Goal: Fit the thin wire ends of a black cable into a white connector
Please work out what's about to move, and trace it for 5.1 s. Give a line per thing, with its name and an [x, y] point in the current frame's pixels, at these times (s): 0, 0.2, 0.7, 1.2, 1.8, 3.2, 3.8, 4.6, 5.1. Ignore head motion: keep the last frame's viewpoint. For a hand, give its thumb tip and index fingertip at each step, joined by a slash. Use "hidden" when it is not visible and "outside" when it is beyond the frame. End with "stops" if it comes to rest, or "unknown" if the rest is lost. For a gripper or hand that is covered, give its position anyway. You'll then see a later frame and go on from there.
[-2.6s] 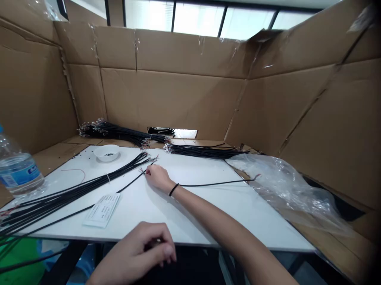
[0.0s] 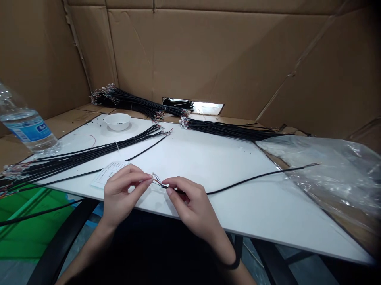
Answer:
black cable with thin wire ends: [236, 184] [237, 185] [237, 187] [234, 190] [231, 190] [236, 194] [243, 191] stops
left hand: [150, 179]/[153, 178] [148, 178]/[154, 175] [147, 182]/[154, 184] [147, 176]/[148, 180] [149, 178]/[146, 183] [147, 192]/[158, 199] [153, 196]/[162, 201] [158, 188]/[159, 193] [159, 187]/[156, 199]
right hand: [169, 189]/[160, 186] [170, 189]/[160, 186] [172, 186]/[164, 180] [168, 191]/[159, 190] [170, 196]/[156, 196] [169, 193]/[158, 188] [163, 191]/[158, 192] [167, 185]/[163, 188] [166, 187]/[162, 189]

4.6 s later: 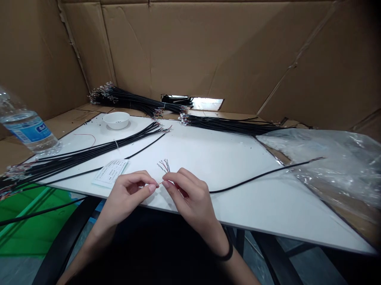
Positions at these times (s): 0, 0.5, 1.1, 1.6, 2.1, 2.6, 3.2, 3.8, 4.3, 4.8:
small white connector: hidden hidden hidden [154, 185] [156, 184] [157, 188] [158, 189] [159, 189] [161, 190] [157, 189]
left hand: [156, 184]/[158, 189] [157, 183]/[155, 195] [155, 186]/[160, 190] [153, 184]/[165, 181] [158, 185]/[159, 180] [158, 187]/[160, 185] [160, 187]/[159, 188] [160, 185]/[159, 190] [161, 191]/[162, 194] [160, 189]/[164, 187]

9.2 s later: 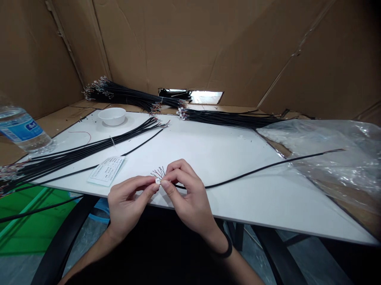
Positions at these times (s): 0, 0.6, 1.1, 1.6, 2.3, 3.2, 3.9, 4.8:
small white connector: [158, 181] [157, 184] [158, 185] [157, 184] [153, 186] stops
left hand: [157, 183]/[157, 181] [156, 185]/[156, 183] [157, 186]/[158, 184] [156, 185]/[156, 184] [154, 183]/[156, 178] [151, 181]/[157, 183] [153, 184]/[156, 180] [154, 180]/[153, 191]
right hand: [164, 179]/[165, 189] [163, 180]/[164, 191] [164, 182]/[163, 192] [163, 181]/[160, 188] [162, 180]/[160, 189] [163, 187]/[155, 183] [161, 182]/[157, 189] [159, 184]/[156, 185]

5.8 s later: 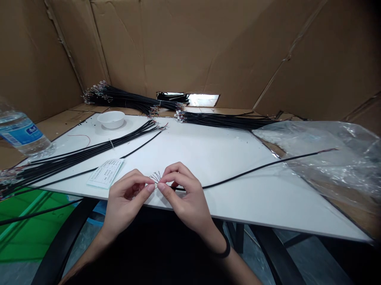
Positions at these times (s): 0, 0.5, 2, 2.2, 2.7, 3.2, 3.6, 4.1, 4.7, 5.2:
left hand: [154, 185]/[156, 186] [152, 183]/[152, 169] [150, 194]/[148, 207] [151, 193]/[151, 204] [149, 180]/[140, 183] [151, 184]/[140, 182] [152, 185]/[140, 183] [154, 187]/[141, 186] [154, 188]/[143, 190] [146, 181]/[141, 179]
right hand: [160, 182]/[158, 188] [162, 182]/[161, 187] [161, 186]/[159, 193] [160, 184]/[158, 190] [162, 183]/[162, 190] [161, 188]/[161, 195] stops

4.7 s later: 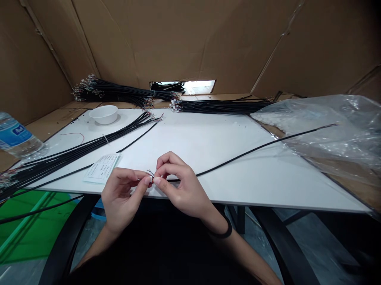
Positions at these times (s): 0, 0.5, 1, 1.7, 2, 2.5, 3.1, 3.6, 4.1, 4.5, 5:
small white connector: [151, 179] [145, 177] [147, 179] [144, 180] [143, 180] [142, 181] [142, 180] [144, 179] [147, 180] stops
left hand: [150, 178]/[138, 181] [141, 172]/[136, 171] [146, 174]/[143, 171] [144, 173]/[139, 169] [143, 173]/[138, 168] [141, 174]/[139, 174] [143, 174]/[138, 174] [145, 174]/[138, 173] [149, 175]/[142, 173] [150, 176]/[151, 174] [147, 174]/[147, 180]
right hand: [155, 178]/[156, 185] [154, 178]/[155, 184] [152, 180]/[151, 185] [152, 185]/[150, 187] [152, 186]/[148, 184] [152, 185]/[147, 183] [152, 185]/[147, 186] [152, 179]/[149, 183] [153, 178]/[151, 181] [154, 176]/[150, 181] [154, 179]/[150, 181]

